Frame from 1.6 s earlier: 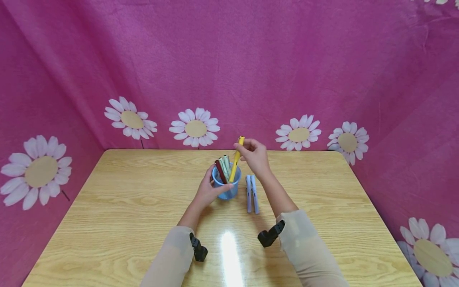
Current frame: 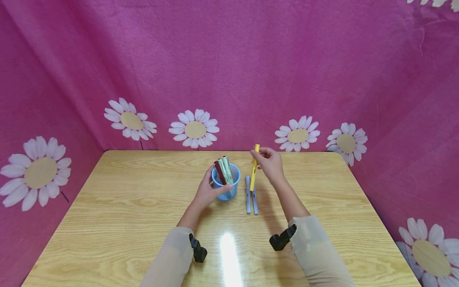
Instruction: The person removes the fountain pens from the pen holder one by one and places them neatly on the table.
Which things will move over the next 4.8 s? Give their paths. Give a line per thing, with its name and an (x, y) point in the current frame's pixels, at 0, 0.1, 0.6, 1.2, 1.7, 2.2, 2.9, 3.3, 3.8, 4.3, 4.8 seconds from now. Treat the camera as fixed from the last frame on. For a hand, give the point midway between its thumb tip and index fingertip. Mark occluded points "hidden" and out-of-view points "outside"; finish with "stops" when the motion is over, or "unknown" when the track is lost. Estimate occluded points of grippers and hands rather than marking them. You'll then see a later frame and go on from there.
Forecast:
yellow fountain pen: (255, 167) (255, 169) (261, 175) (263, 181) (264, 186) (264, 190) (262, 193) stops
right hand: (255, 151) (255, 152) (260, 158) (263, 164) (264, 169) (264, 173) (261, 176) (260, 177) stops

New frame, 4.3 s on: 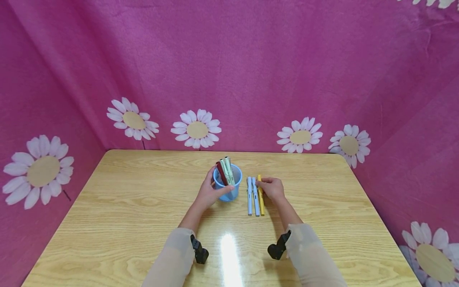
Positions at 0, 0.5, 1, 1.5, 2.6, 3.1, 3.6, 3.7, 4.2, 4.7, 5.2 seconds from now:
right hand: (260, 179) (259, 180) (259, 180) (260, 181) (260, 176) (252, 165) (243, 160) (241, 159) (235, 157) (232, 158) (231, 160)

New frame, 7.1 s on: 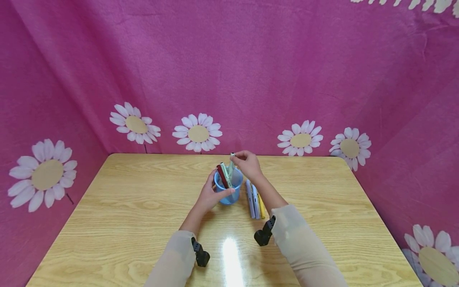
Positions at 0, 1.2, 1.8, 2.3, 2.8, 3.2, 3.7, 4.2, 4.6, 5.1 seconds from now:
pale green fountain pen: (231, 171) (242, 157) (247, 157) (251, 160) (254, 163) (259, 167) (266, 173) (271, 179) (272, 182) (273, 184)
right hand: (235, 156) (250, 139) (252, 138) (255, 140) (258, 144) (262, 147) (267, 153) (272, 158) (273, 161) (273, 164)

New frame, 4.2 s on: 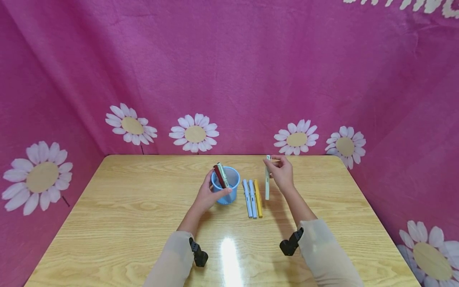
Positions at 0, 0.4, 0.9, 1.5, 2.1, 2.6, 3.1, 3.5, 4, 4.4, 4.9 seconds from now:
pale green fountain pen: (268, 178) (269, 181) (270, 184) (270, 187) (269, 190) (268, 193) (268, 195) (266, 195) stops
right hand: (268, 158) (269, 161) (270, 163) (269, 167) (269, 170) (269, 172) (268, 175) (266, 177) stops

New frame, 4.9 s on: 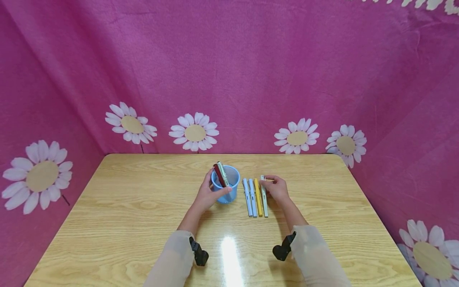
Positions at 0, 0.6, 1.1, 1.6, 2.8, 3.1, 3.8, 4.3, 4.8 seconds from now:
right hand: (264, 177) (263, 177) (262, 178) (262, 179) (262, 180) (263, 178) (254, 168) (248, 164) (242, 162)

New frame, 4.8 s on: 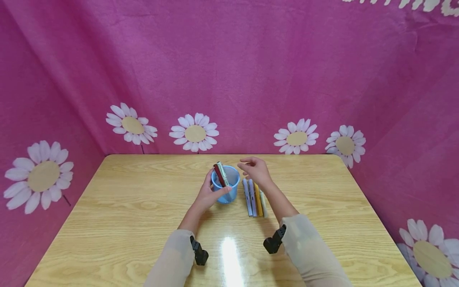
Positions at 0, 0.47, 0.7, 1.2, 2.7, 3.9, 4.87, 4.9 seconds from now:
pale green fountain pen: (224, 175) (224, 175) (224, 175) (224, 175) (224, 177) (228, 174) (233, 167) (233, 166)
right hand: (241, 162) (235, 162) (231, 161) (227, 162) (223, 166) (228, 162) (236, 151) (237, 151)

